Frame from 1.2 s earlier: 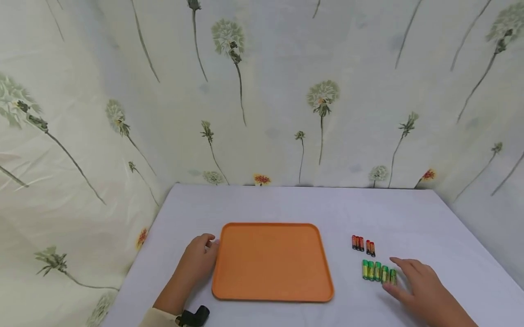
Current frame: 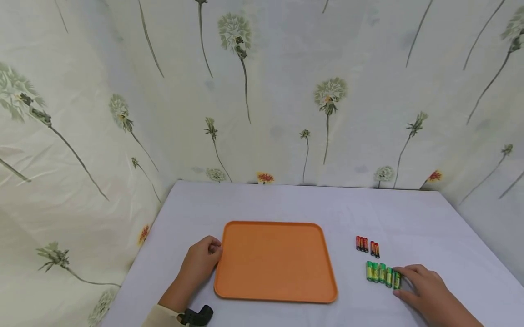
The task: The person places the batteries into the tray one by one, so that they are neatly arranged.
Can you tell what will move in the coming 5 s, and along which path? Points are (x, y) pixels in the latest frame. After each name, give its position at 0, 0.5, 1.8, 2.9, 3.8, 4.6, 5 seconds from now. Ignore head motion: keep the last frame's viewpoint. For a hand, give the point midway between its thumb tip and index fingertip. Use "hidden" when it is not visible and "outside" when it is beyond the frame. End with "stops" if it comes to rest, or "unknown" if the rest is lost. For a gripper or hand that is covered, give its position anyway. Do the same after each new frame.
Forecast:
green and yellow battery: (397, 280) (393, 268) (308, 240) (262, 237) (231, 239) (218, 247) (214, 250)
right hand: (396, 277) (393, 266) (316, 236) (275, 235) (247, 238) (236, 247) (234, 250)

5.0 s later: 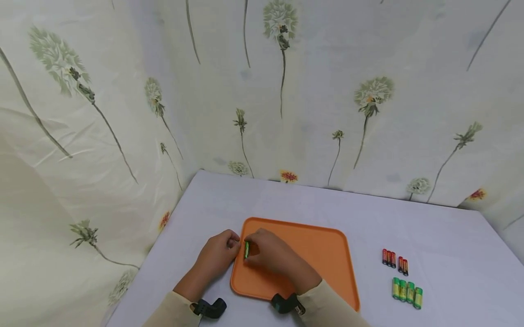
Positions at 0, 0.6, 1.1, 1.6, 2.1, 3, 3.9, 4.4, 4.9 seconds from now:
right hand: (254, 249) (252, 251) (252, 250) (265, 231) (290, 229) (368, 253) (419, 292) (417, 294) (420, 287)

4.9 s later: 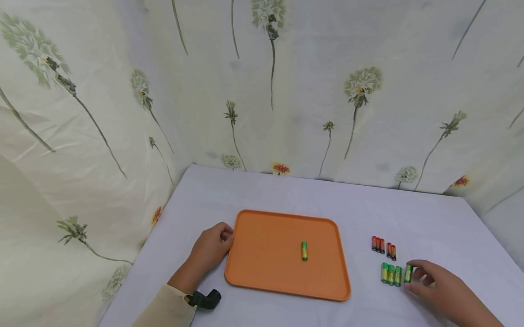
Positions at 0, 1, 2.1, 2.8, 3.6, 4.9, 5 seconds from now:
green and yellow battery: (305, 251) (305, 251) (296, 249) (271, 247) (244, 242) (238, 241) (237, 242)
green and yellow battery: (409, 273) (329, 256) (294, 249) (267, 248) (244, 244) (235, 243) (235, 243)
right hand: (407, 272) (333, 254) (301, 248) (275, 247) (254, 243) (249, 241) (249, 243)

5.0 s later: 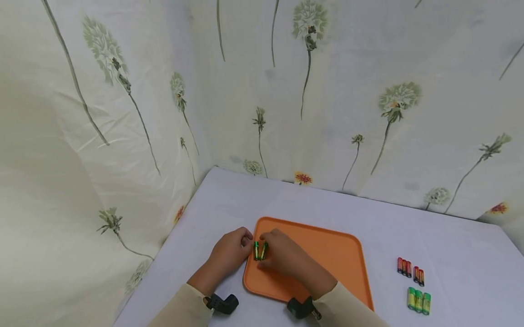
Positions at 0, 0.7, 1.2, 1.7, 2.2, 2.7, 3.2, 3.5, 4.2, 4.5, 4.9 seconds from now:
right hand: (269, 251) (266, 250) (266, 251) (268, 254) (267, 254) (267, 253) (277, 252) (295, 251) (385, 261) (420, 289) (427, 298)

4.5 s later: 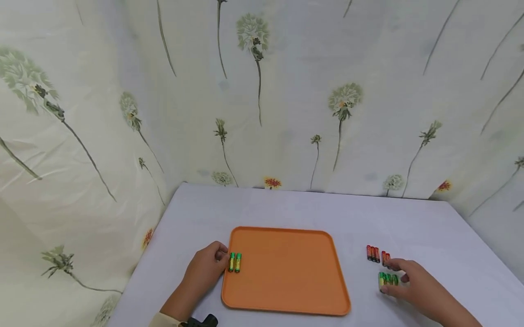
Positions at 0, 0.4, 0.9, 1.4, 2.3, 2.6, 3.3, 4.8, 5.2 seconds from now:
green and yellow battery: (395, 281) (395, 281) (395, 285) (395, 278) (356, 259) (352, 254) (323, 244) (290, 248) (273, 245)
right hand: (386, 273) (393, 280) (396, 280) (395, 273) (358, 257) (354, 252) (329, 242) (296, 244) (281, 243)

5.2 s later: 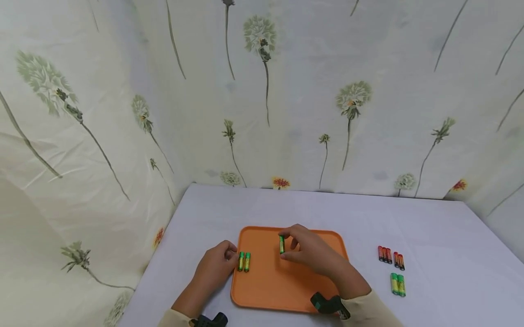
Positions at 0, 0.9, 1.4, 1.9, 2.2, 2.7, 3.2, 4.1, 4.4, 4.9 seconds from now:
green and yellow battery: (282, 244) (259, 255) (255, 259) (252, 260) stops
right hand: (289, 243) (267, 252) (263, 258) (259, 259) (257, 261) (256, 261) (257, 262) (267, 256) (277, 257) (300, 247)

